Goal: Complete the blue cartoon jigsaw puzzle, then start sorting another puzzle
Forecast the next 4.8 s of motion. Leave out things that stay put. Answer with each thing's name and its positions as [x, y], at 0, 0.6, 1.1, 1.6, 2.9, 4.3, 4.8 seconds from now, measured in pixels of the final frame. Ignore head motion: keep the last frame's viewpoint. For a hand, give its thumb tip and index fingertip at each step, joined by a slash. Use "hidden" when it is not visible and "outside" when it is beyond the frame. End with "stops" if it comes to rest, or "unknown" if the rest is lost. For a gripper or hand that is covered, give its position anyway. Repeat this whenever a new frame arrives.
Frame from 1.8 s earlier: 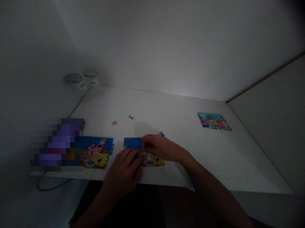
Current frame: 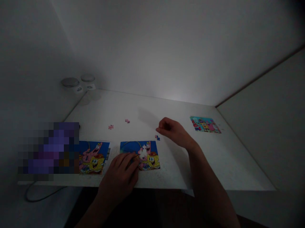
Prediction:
blue and pink jigsaw piece: [157, 137] [156, 138] [146, 147] [141, 154] stops
right hand: [156, 133]/[158, 133] [160, 141]/[157, 140] [151, 147]/[147, 148] [144, 152]/[141, 152] [146, 153]/[143, 152] [147, 155]/[140, 155] [144, 154]/[141, 153]

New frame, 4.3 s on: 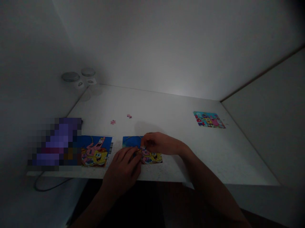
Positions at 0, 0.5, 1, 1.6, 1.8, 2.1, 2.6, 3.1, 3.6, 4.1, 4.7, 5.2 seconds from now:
blue and pink jigsaw piece: [143, 148] [142, 147] [143, 146] [148, 141] [149, 140] [149, 141] [147, 141] [146, 140] [146, 141] [145, 142] hidden hidden
right hand: [149, 149]/[143, 149] [146, 148]/[143, 147] [144, 149]/[144, 148] [150, 142]/[146, 142] [151, 139]/[147, 139] [150, 142]/[146, 142] [150, 142]/[144, 142] [150, 142]/[144, 140] [150, 143]/[144, 141] [151, 144]/[144, 142] [147, 141]/[149, 139] unknown

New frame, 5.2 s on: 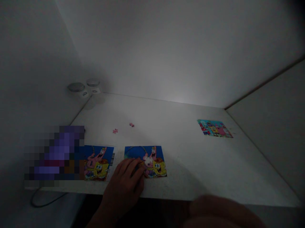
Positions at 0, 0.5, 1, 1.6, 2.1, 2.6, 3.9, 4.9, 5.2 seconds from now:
pink and dark red jigsaw piece: [132, 125] [132, 125] [136, 129] [148, 157] [146, 158] [145, 160] [146, 156] [145, 160] [145, 160]

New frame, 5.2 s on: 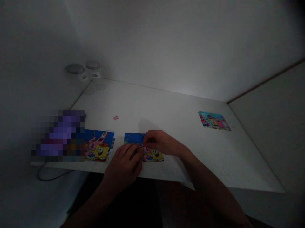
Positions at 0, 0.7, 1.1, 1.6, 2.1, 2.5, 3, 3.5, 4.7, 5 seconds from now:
pink jigsaw piece: [116, 117] [116, 117] [116, 117] [128, 121] [148, 141] [147, 141] [148, 142] [146, 142] [148, 144] [149, 146]
right hand: [147, 146]/[145, 147] [150, 130]/[151, 130] [117, 123]/[114, 116] [128, 122]/[130, 121] [149, 142]/[147, 140] [150, 142]/[149, 141] [152, 142]/[149, 142] [150, 143]/[145, 141] [151, 147]/[150, 147] [151, 146]/[150, 147]

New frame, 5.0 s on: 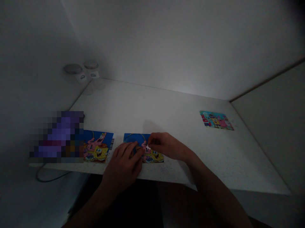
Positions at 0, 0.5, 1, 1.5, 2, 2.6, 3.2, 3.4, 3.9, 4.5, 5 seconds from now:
blue cartoon jigsaw puzzle: [143, 148] [143, 148] [143, 148] [143, 148] [143, 146] [140, 145] [124, 150] [125, 148] [128, 143] [128, 149] [121, 150]
blue cartoon picture card: [91, 146] [91, 146] [91, 146] [91, 146] [87, 145] [97, 146] [98, 148] [103, 146] [103, 147] [106, 147] [105, 143]
left hand: [140, 159]/[144, 151] [139, 159]/[143, 151] [140, 159]/[144, 151] [138, 160]/[144, 152] [100, 163]/[106, 151] [108, 157]/[114, 145] [88, 158]/[93, 144] [89, 156]/[94, 144] [90, 155]/[96, 145] stops
right hand: [151, 147]/[149, 148] [150, 146]/[148, 148] [149, 149]/[146, 150] [157, 156]/[164, 137] [142, 159]/[145, 140] [135, 156]/[144, 139] [123, 161]/[128, 141] [121, 160]/[126, 140] [122, 156]/[125, 137] [125, 165]/[122, 146] [124, 166]/[127, 140]

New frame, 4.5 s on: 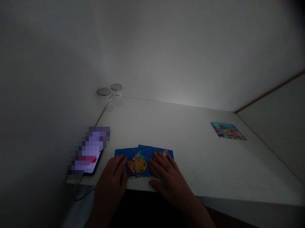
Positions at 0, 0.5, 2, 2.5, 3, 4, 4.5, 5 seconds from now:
blue cartoon jigsaw puzzle: [154, 162] [147, 164] [196, 171] [253, 164] [253, 163] [235, 137] [240, 141] [240, 141]
turquoise cartoon jigsaw puzzle: [228, 131] [228, 131] [228, 131] [228, 131] [219, 129] [160, 167] [160, 155] [168, 130]
right hand: [154, 179]/[150, 159] [152, 180]/[153, 153] [200, 194]/[195, 161] [259, 174]/[261, 162] [260, 171]/[260, 161] [228, 141]/[227, 132] [167, 172]/[163, 141] [174, 144]/[169, 123]

